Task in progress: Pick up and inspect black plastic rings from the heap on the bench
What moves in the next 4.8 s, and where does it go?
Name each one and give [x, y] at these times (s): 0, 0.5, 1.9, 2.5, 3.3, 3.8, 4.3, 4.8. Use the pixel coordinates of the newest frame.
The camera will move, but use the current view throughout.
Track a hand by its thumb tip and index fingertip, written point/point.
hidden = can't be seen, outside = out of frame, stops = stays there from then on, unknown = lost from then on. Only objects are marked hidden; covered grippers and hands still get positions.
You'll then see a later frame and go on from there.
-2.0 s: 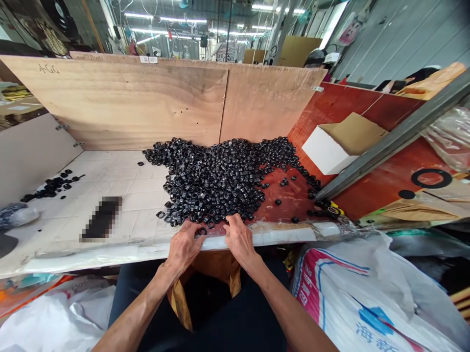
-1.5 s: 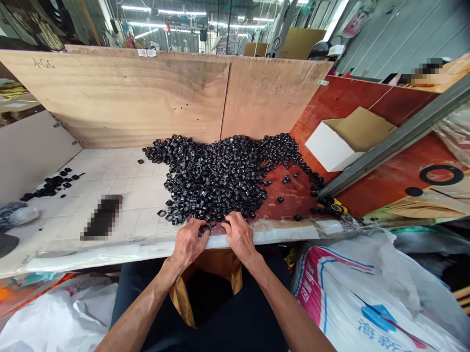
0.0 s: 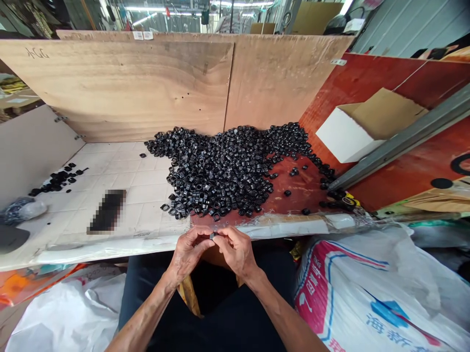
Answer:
black plastic ring: [213, 236] [215, 239] [216, 241] [223, 260] hidden hidden hidden hidden
left hand: [258, 242]/[256, 236] [260, 245]/[257, 238] [260, 252]/[259, 244] [263, 264]/[268, 261] [263, 223]/[261, 215] [263, 226]/[262, 219] stops
right hand: [262, 238]/[259, 239] [266, 242]/[261, 240] [265, 250]/[264, 251] [269, 250]/[271, 260] [270, 222]/[268, 216] [269, 224]/[261, 218] stops

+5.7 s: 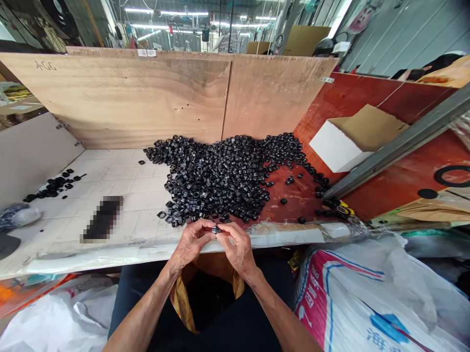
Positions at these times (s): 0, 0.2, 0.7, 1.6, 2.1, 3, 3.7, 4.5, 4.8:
black plastic ring: [216, 230] [216, 228] [215, 231] [216, 231] [214, 243] [211, 266] hidden hidden hidden
left hand: [260, 235]/[260, 229] [260, 234]/[259, 228] [260, 233]/[260, 228] [261, 234]/[260, 228] [261, 249]/[261, 241] [259, 276]/[262, 271] [254, 225]/[258, 221] [253, 230]/[256, 223] [255, 233]/[257, 227]
right hand: [265, 234]/[260, 229] [262, 233]/[261, 226] [265, 232]/[259, 229] [262, 232]/[260, 230] [265, 247]/[261, 244] [261, 267]/[262, 275] [266, 227]/[263, 225] [268, 230]/[265, 225] [265, 231]/[264, 226]

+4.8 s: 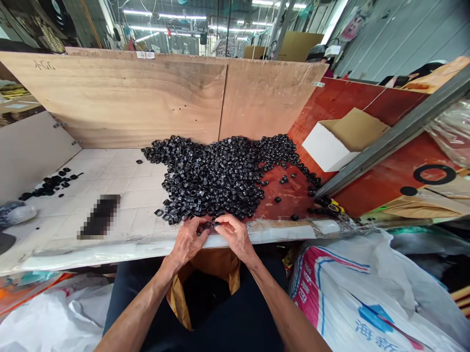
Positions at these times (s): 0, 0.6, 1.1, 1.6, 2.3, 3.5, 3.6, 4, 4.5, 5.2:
right hand: [261, 228]/[260, 223] [260, 228]/[257, 223] [258, 231]/[252, 226] [255, 231]/[252, 224] [255, 230]/[250, 225] [252, 226]/[247, 232] [252, 228]/[245, 231] [249, 227]/[242, 228] [250, 225]/[246, 226] [249, 225]/[249, 225]

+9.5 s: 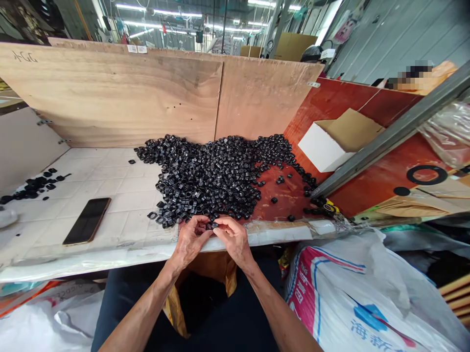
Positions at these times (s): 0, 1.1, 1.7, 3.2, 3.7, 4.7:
black plastic ring: hidden hidden hidden hidden [190, 227] [203, 233]
left hand: [256, 230]/[254, 222] [257, 233]/[258, 228] [256, 233]/[257, 226] [231, 228]/[230, 221] [238, 229]/[240, 224] [245, 233]/[247, 229]
right hand: [260, 230]/[259, 224] [261, 228]/[256, 234] [264, 229]/[261, 234] [258, 229]/[255, 223] [257, 222]/[257, 219] [254, 233]/[252, 228]

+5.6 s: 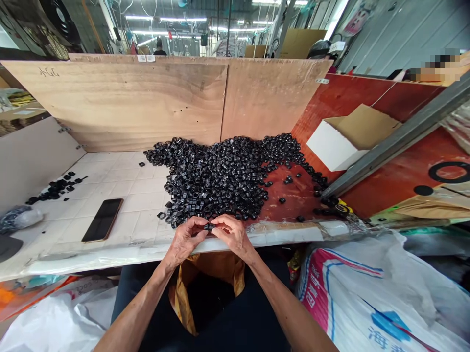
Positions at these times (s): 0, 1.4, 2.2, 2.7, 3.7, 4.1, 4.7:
black plastic ring: [209, 226] [207, 244] [203, 230] [201, 251] hidden hidden hidden
left hand: [250, 231]/[251, 227] [251, 235]/[249, 231] [250, 234]/[252, 229] [250, 254]/[251, 248] [248, 220]/[253, 217] [248, 226]/[250, 217] [253, 231]/[254, 224]
right hand: [258, 230]/[254, 226] [253, 230]/[253, 233] [256, 234]/[253, 230] [256, 249]/[253, 251] [264, 219]/[262, 217] [262, 220]/[259, 219] [259, 228]/[254, 225]

